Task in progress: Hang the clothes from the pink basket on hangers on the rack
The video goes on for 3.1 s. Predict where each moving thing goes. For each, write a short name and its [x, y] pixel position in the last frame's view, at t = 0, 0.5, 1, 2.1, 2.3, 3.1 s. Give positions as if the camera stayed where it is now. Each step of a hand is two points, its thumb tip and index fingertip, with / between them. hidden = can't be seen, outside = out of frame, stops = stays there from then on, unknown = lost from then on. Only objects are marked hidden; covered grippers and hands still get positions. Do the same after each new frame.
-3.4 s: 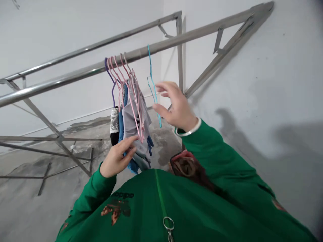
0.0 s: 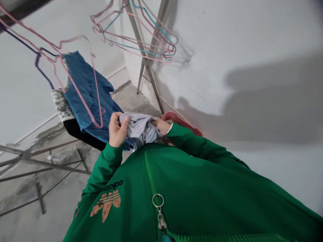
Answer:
light gray garment: [140, 128] [152, 131] [159, 133] [139, 138] stops
blue garment: [91, 97] [91, 97] [91, 97] [100, 115] [95, 116] [94, 111]
pink hanger: [78, 81] [78, 81] [78, 81] [74, 87] [67, 82] [110, 46]
pink hanger: [57, 69] [57, 69] [57, 69] [62, 72] [56, 73] [66, 101]
left hand: [128, 118]/[125, 119] [139, 134]/[140, 133] [108, 136]/[112, 134] [84, 101]/[73, 91] [79, 102]/[81, 108] [89, 134]/[90, 134]

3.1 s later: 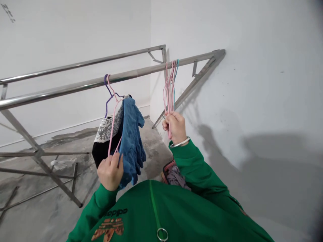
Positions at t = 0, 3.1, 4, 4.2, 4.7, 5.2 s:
black top with white lace collar: [104, 138] [131, 139] [124, 141] [125, 138] [124, 142] [128, 145]
purple hanger: [108, 102] [108, 102] [118, 109] [118, 109] [117, 112] [117, 115]
blue garment: [131, 138] [177, 183] [173, 175] stops
pink hanger: [116, 124] [127, 107] stops
left hand: [121, 157]/[121, 157] [134, 138]/[124, 123] [125, 148]/[127, 154] [122, 150]/[126, 153] [120, 158]/[125, 158] [120, 164]/[124, 160]
right hand: [166, 115]/[165, 115] [172, 170]/[170, 170] [123, 133]/[118, 135] [119, 128]/[122, 132] [114, 127]/[119, 131] [115, 123]/[116, 128]

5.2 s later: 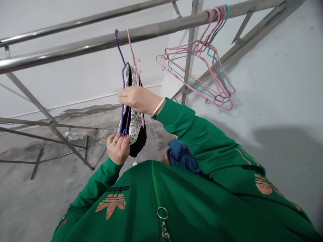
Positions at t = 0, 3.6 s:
black top with white lace collar: [135, 124] [194, 166]
purple hanger: [124, 91] [196, 71]
pink hanger: [139, 79] [198, 71]
left hand: [126, 142]/[130, 139] [203, 47]/[198, 30]
right hand: [122, 99]/[123, 105] [199, 182]/[202, 183]

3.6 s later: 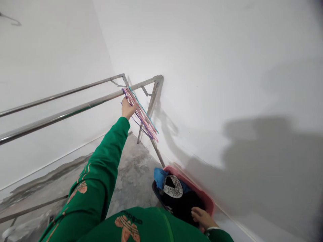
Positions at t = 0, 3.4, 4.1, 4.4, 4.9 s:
black top with white lace collar: [179, 196] [70, 196] [82, 216] [93, 216] [100, 212]
purple hanger: [137, 118] [136, 132] stops
left hand: [136, 104]/[129, 97] [55, 166]/[65, 160] [64, 193]/[61, 193] [51, 231]/[56, 205] [67, 239]/[72, 227]
right hand: [190, 215]/[194, 215] [104, 184]/[99, 170] [98, 199]/[92, 192] [105, 177]/[97, 178] [112, 176]/[104, 177]

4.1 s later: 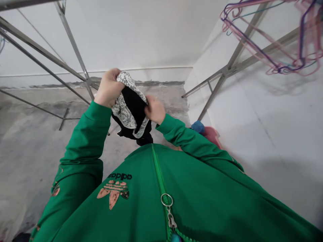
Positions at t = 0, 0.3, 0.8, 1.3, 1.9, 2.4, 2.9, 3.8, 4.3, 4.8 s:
black top with white lace collar: [132, 109] [140, 115] [145, 115] [153, 120] [157, 115] [152, 122] [138, 128] [135, 114] [141, 120] [147, 125]
purple hanger: [270, 34] [270, 34] [270, 34] [270, 34] [270, 34] outside outside [188, 68] [160, 93] [173, 81]
left hand: [127, 81]/[126, 79] [113, 104]/[117, 90] [122, 114]/[125, 111] [132, 114]/[131, 112] [130, 101]/[132, 101] [144, 109]/[141, 114] [133, 113]/[131, 117] [125, 98]/[126, 97] [139, 102]/[139, 102] [117, 122]/[119, 118]
right hand: [144, 108]/[142, 100] [163, 91]/[156, 87] [170, 95]/[163, 90] [182, 96]/[176, 92] [186, 90]/[177, 87] [240, 36]/[254, 19] outside unknown

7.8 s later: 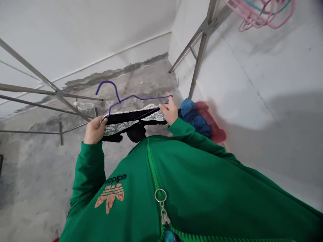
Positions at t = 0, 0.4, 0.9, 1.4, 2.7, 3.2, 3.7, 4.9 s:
black top with white lace collar: [135, 122] [136, 123] [133, 122] [130, 125] [123, 119] [132, 117] [138, 116] [133, 114]
purple hanger: [129, 106] [131, 108] [126, 109] [121, 108] [114, 106] [123, 99] [131, 98] [124, 92]
left hand: [106, 119]/[108, 119] [113, 117]/[114, 114] [107, 119]/[110, 116] [96, 119]/[97, 121] [98, 112]/[100, 112] [99, 119]/[96, 111] [103, 113]/[106, 114] [95, 107]/[93, 104]
right hand: [159, 105]/[160, 99] [153, 108]/[154, 112] [164, 111]/[162, 110] [162, 101]/[159, 92] [156, 98]/[152, 91] [158, 91]/[154, 89] [163, 89]/[160, 89] [167, 82]/[167, 82]

